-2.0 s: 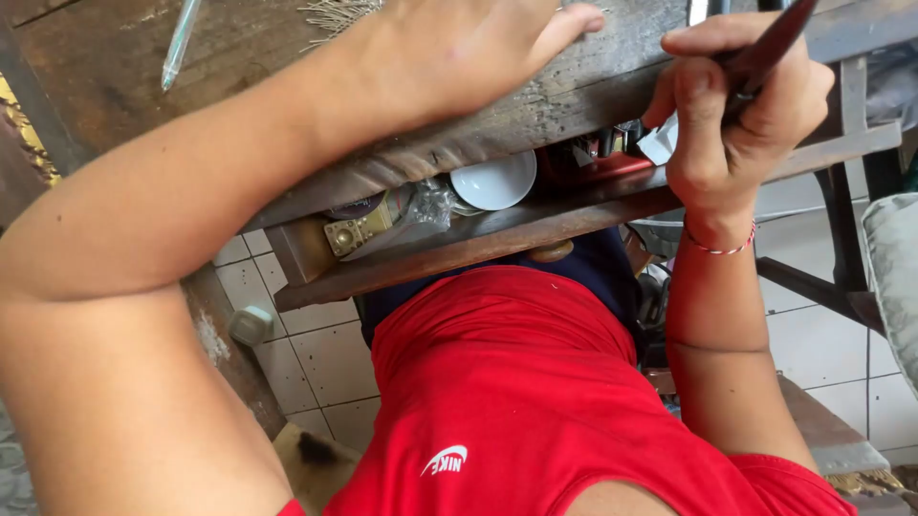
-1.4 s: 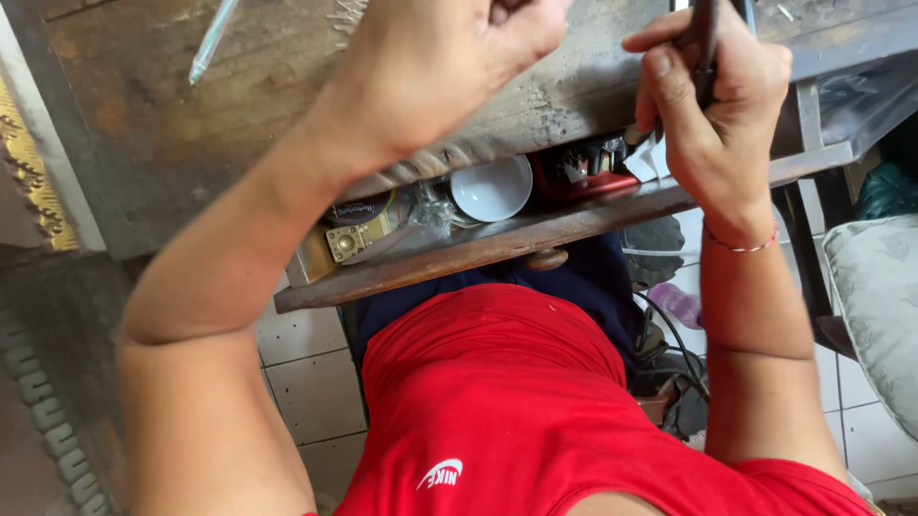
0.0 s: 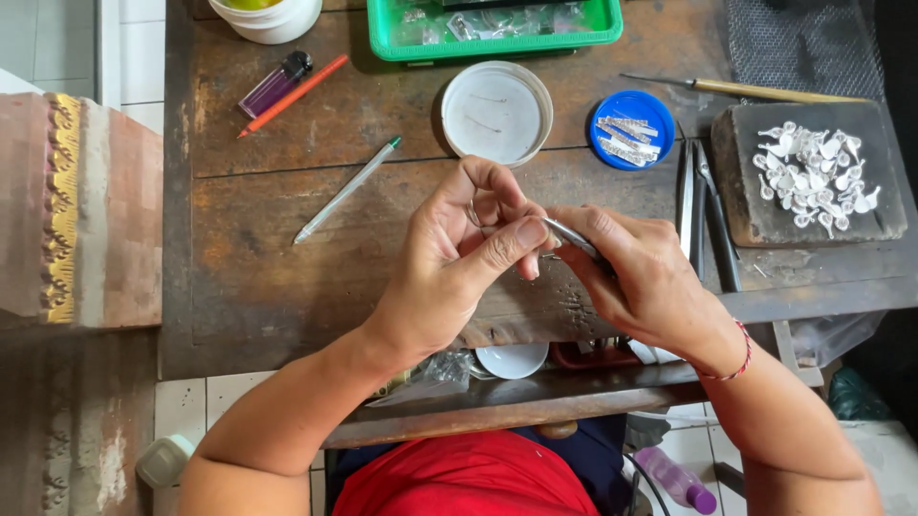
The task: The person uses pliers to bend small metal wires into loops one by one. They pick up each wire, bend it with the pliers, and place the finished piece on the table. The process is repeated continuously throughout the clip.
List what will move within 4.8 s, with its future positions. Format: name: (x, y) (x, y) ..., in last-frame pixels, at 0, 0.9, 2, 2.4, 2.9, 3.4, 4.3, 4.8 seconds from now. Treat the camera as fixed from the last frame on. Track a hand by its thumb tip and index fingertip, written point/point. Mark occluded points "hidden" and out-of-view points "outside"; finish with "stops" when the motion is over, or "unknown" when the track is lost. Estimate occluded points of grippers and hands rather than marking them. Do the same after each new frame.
metal pliers with dark handles: (588, 249) (576, 239) (573, 248) (646, 210) (579, 257) (571, 255) (573, 268) (770, 200)
left hand: (538, 230)/(517, 211) (535, 234)/(530, 190) (537, 240)/(540, 245) (515, 228)/(509, 248) (540, 248)/(531, 237) (533, 245)/(529, 240) (541, 255)/(530, 250) (495, 234)/(515, 235)
right hand: (563, 250)/(546, 218) (582, 233)/(561, 212) (589, 244)/(556, 226) (625, 204)/(603, 187) (579, 253)/(556, 234) (587, 257)/(556, 233) (596, 264)/(559, 241) (704, 209)/(691, 214)

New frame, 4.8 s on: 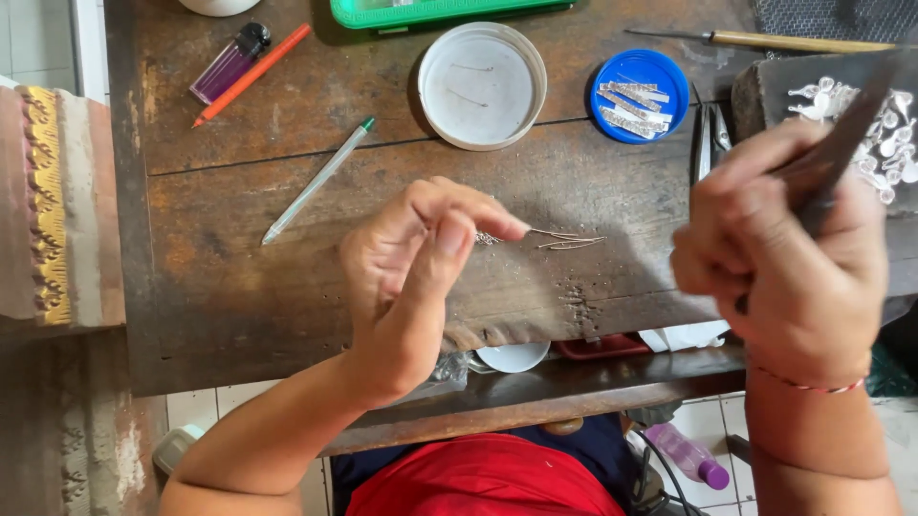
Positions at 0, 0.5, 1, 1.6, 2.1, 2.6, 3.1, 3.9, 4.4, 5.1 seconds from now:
metal pliers with dark handles: (821, 172) (577, 258) (585, 239) (702, 178) (592, 234) (610, 248) (649, 192) (624, 196) (575, 247) (576, 247)
thin silver wire: hidden hidden hidden (651, 137) (596, 188) (537, 243) (595, 150) hidden hidden hidden
left hand: (472, 232)/(499, 229) (527, 249)/(518, 256) (532, 265)/(525, 228) (478, 227)/(483, 233) (527, 241)/(518, 263) (490, 266)/(528, 235) (497, 231)/(505, 245) (495, 231)/(484, 254) (518, 245)/(512, 261) (522, 249)/(522, 245)
right hand: (734, 186)/(717, 192) (628, 245)/(566, 216) (593, 241)/(565, 222) (678, 205)/(636, 177) (609, 230)/(572, 211) (581, 255)/(555, 253) (619, 193)/(596, 191) (610, 204)/(581, 192) (585, 244)/(552, 225) (575, 246)/(553, 228)

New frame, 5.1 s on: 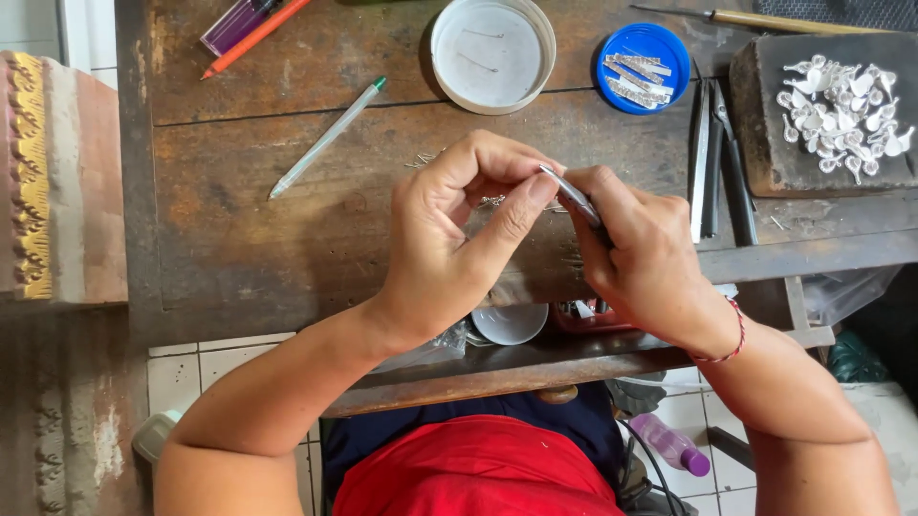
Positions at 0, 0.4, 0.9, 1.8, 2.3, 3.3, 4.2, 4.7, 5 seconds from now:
metal pliers with dark handles: (585, 206) (772, 102) (587, 207) (596, 197) (599, 193) (584, 205) (579, 209) (676, 155) (593, 198)
thin silver wire: hidden hidden hidden hidden (536, 170) hidden (520, 187) (524, 182) (526, 178)
left hand: (545, 185)/(544, 184) (521, 163)/(521, 176) (540, 185)/(538, 182) (537, 176)/(530, 190) (532, 182)/(540, 153) (543, 185)/(540, 176) (555, 192)/(549, 184) (525, 168)/(526, 161) (554, 187)/(554, 161)
right hand: (584, 207)/(564, 187) (726, 95)/(693, 95) (617, 197)/(568, 178) (606, 185)/(576, 172) (600, 182)/(578, 166) (603, 208)/(569, 181) (606, 225)/(567, 186) (643, 137)/(626, 141) (602, 197)/(574, 174)

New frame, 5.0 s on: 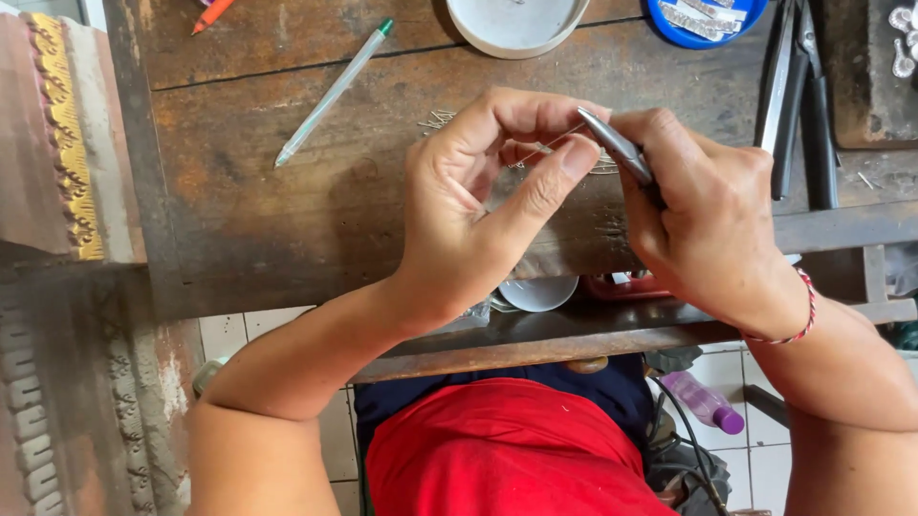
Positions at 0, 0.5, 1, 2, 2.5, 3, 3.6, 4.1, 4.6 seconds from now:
metal pliers with dark handles: (633, 161) (630, 160) (634, 165) (674, 143) (625, 152) (625, 158) (650, 148) (633, 154) (681, 119)
left hand: (584, 157)/(585, 124) (573, 149)/(573, 132) (581, 152)/(577, 140) (563, 135)/(575, 130) (573, 149)/(583, 147) (574, 153)/(577, 151) (576, 141)/(575, 124) (582, 154)/(580, 132) (512, 138)/(521, 129)
right hand: (644, 159)/(611, 132) (631, 152)/(613, 137) (641, 165)/(607, 139) (648, 128)/(629, 86) (628, 142)/(620, 96) (633, 141)/(618, 102) (642, 128)/(620, 93) (622, 142)/(622, 126) (673, 104)/(655, 86)

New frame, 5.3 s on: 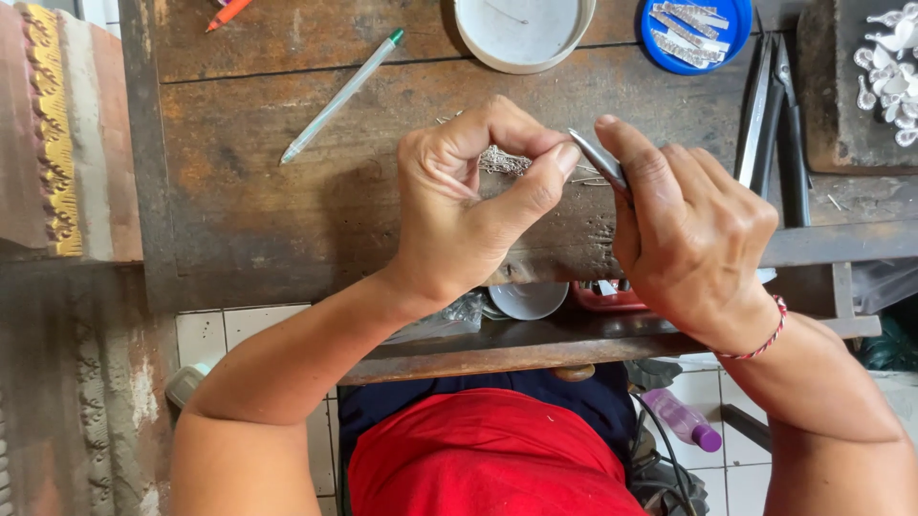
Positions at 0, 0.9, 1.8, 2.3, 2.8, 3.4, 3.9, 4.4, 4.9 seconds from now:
metal pliers with dark handles: (614, 173) (619, 173) (638, 245) (649, 282) (658, 289) (656, 276) (637, 270) (658, 294) (656, 294)
left hand: (568, 149)/(564, 160) (576, 155)/(573, 157) (582, 177)/(592, 171) (620, 237)/(617, 234) (625, 246)/(622, 236) (617, 246)/(612, 242) (618, 246)/(612, 242) (629, 266)/(625, 258) (630, 272)/(630, 264)
right hand: (626, 163)/(609, 118) (622, 162)/(605, 135) (610, 267)/(574, 258) (628, 312)/(588, 318) (639, 319)/(611, 326) (622, 282)/(599, 285) (626, 264)/(628, 239) (623, 313)/(602, 313) (624, 297)/(606, 293)

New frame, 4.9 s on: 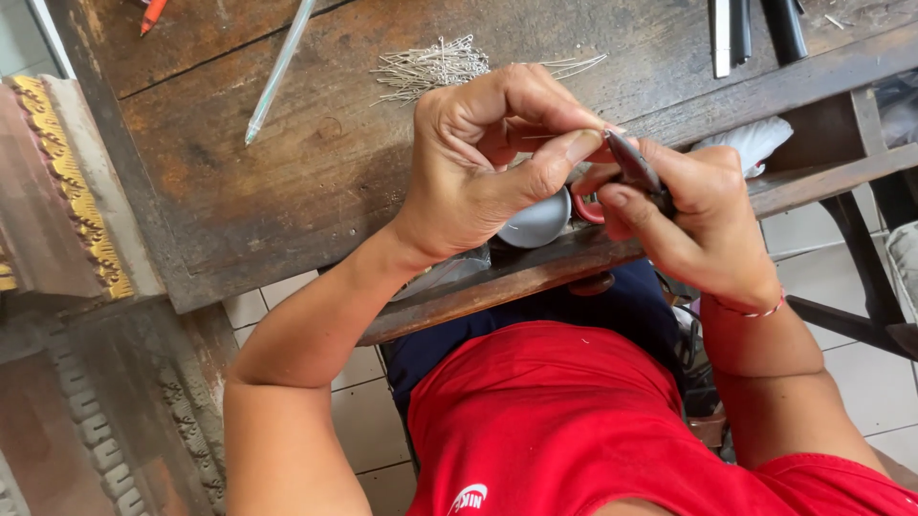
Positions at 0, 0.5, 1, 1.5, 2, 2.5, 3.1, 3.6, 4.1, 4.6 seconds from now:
metal pliers with dark handles: (640, 172) (640, 168) (627, 159) (646, 142) (640, 123) (623, 106) (594, 105) (607, 65) (631, 41) (639, 30)
thin silver wire: (554, 136) (555, 142) (547, 129) (551, 124) (538, 105) hidden hidden hidden hidden hidden
left hand: (588, 145)/(584, 135) (588, 145)/(595, 131) (579, 125)/(579, 118) (591, 130)/(599, 122) (576, 108)/(581, 95) (551, 88)/(553, 69) (525, 79)/(523, 85) (430, 31)/outside (526, 57)/(515, 34) (500, 54)/(494, 71)
right hand: (606, 184)/(589, 187) (605, 178)/(600, 179) (611, 157)/(609, 143) (663, 110)/(640, 74) (650, 123)/(622, 73) (598, 94)/(579, 51) (586, 104)/(587, 85) (611, 74)/(615, 48) (613, 62)/(597, 64) (606, 40)/(627, 13)

